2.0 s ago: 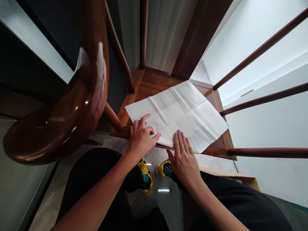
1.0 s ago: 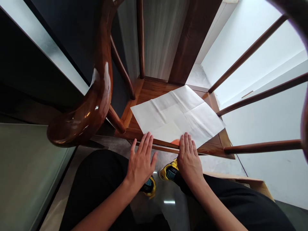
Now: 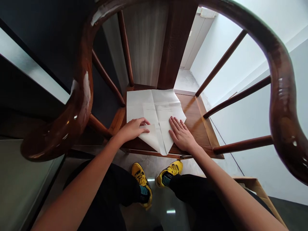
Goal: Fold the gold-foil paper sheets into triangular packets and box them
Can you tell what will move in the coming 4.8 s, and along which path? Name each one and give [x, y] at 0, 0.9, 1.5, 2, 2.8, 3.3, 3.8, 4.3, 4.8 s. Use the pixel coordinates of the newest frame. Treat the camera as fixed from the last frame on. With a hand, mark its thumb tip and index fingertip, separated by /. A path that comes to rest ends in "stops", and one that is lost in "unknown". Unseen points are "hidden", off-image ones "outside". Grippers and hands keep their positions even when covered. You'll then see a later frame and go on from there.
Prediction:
white paper sheet with gold foil and orange border: [155, 117] [158, 114] [158, 114] [159, 112] [163, 114] [162, 113] [161, 113] [159, 113] [156, 110]
left hand: [149, 130]/[149, 126] [154, 125]/[154, 121] [152, 132]/[157, 125] [161, 149]/[165, 131] [151, 125]/[157, 121] [150, 125]/[156, 127] [149, 126]/[158, 128] [150, 128]/[159, 128] [149, 125]/[158, 123]
right hand: [170, 131]/[169, 119] [164, 121]/[167, 121] [164, 128]/[154, 125] [165, 128]/[155, 124] [158, 129]/[157, 123] [160, 125]/[163, 125] [160, 123]/[162, 123] [161, 121]/[161, 123] [162, 155]/[150, 140]

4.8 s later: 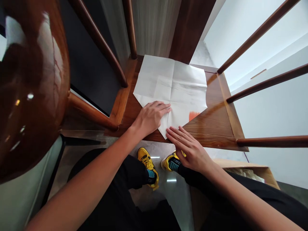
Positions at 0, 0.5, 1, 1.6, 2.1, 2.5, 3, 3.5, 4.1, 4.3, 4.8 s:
white paper sheet with gold foil and orange border: [171, 91] [171, 90] [172, 90] [174, 92] [183, 105] [179, 112] [175, 113] [171, 109] stops
left hand: [160, 112]/[171, 109] [162, 113]/[172, 109] [169, 119]/[172, 109] [154, 101]/[150, 86] [152, 137]/[175, 129] [146, 131]/[169, 129] [176, 148]/[188, 138] [173, 132]/[170, 139] [172, 132]/[170, 142] [173, 131]/[170, 142] [196, 141]/[199, 122]
right hand: [178, 148]/[165, 133] [177, 149]/[166, 139] [191, 129]/[188, 113] [175, 134]/[179, 112] [186, 144]/[184, 121] [191, 163]/[182, 126] [208, 144]/[198, 129] [204, 125]/[206, 130] [204, 123]/[208, 131] [204, 123]/[208, 131] [203, 125]/[206, 127]

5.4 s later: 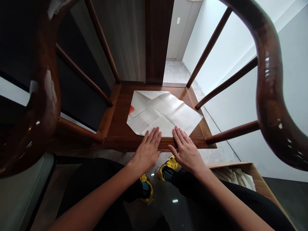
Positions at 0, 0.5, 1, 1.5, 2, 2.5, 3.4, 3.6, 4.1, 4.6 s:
white paper sheet with gold foil and orange border: [161, 114] [160, 123] [157, 123] [153, 120] [154, 115] [154, 116] [151, 116] stops
left hand: [163, 149]/[160, 132] [151, 135]/[153, 123] [147, 133]/[154, 125] [149, 135]/[152, 123] [149, 134]/[153, 126] [152, 144]/[155, 129] [145, 145]/[144, 134] [141, 147]/[140, 147] [143, 147]/[140, 149] [143, 151]/[141, 153]
right hand: [170, 146]/[173, 129] [173, 162]/[159, 140] [184, 136]/[176, 138] [169, 147]/[159, 141] [162, 123]/[168, 127] [160, 120]/[162, 122] [161, 122]/[162, 124] [161, 122]/[161, 124] [160, 121]/[161, 123] [158, 120]/[160, 123]

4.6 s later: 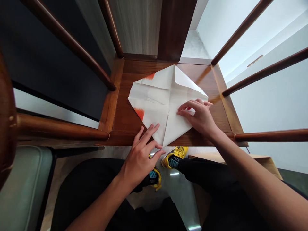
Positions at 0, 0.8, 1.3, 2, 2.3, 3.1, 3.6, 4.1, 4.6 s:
white paper sheet with gold foil and orange border: [168, 103] [167, 102] [167, 101] [164, 101] [163, 99] [163, 100] [165, 99] [166, 99] [173, 123]
left hand: [162, 149]/[161, 152] [161, 152]/[173, 146] [165, 154]/[177, 149] [168, 154]/[179, 149] [169, 152]/[183, 141] [173, 161]/[185, 145] [170, 124]/[171, 108] [163, 111]/[161, 96] [144, 149]/[165, 139]
right hand: [179, 109]/[180, 112] [180, 106]/[180, 110] [179, 105]/[178, 109] [177, 104]/[174, 107] [177, 110]/[170, 107] [188, 105]/[191, 89] [184, 110]/[187, 92] [169, 132]/[173, 108] [191, 151]/[178, 145]

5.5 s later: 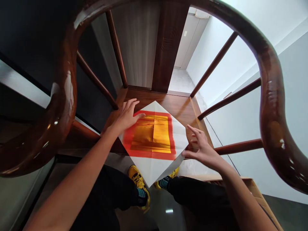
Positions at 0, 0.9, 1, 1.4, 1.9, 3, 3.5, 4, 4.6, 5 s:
white paper sheet with gold foil and orange border: [153, 137] [157, 148] [156, 149] [158, 152] [152, 132] [150, 134] [151, 136] [150, 136] [152, 135] [153, 135]
left hand: [146, 121]/[143, 108] [127, 160]/[146, 151] [126, 157]/[144, 147] [128, 154]/[137, 153] [131, 130]/[132, 131] [131, 134]/[133, 130] [132, 134]/[134, 130] [127, 132]/[129, 128] [134, 141]/[135, 127] [132, 142]/[132, 128]
right hand: [182, 149]/[184, 129] [190, 158]/[177, 154] [191, 159]/[175, 150] [192, 154]/[178, 152] [172, 133]/[181, 140] [154, 134]/[158, 122] [154, 135]/[159, 123] [154, 134]/[159, 121] [171, 139]/[174, 126] [159, 136]/[165, 123]

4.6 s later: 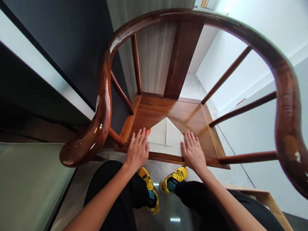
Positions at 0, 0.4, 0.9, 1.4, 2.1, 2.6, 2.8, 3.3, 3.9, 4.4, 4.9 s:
white paper sheet with gold foil and orange border: [166, 139] [166, 139] [168, 132] [164, 131] [165, 129] [164, 130] [163, 129] [164, 130] [172, 132] [170, 131] [172, 133]
left hand: [149, 144]/[150, 131] [148, 145]/[148, 132] [161, 154]/[158, 140] [156, 164]/[167, 146] [168, 150]/[167, 153] [168, 150]/[165, 154] [166, 149]/[163, 153] [170, 166]/[172, 150] [153, 148]/[160, 150] [142, 134]/[146, 122] [166, 153]/[166, 138]
right hand: [183, 144]/[186, 132] [171, 140]/[177, 129] [164, 149]/[165, 134] [171, 162]/[170, 145] [177, 152]/[178, 155] [176, 151]/[177, 149] [171, 162]/[170, 147] [179, 167]/[174, 150] [195, 134]/[191, 118] [180, 145]/[178, 138] [169, 162]/[167, 148]

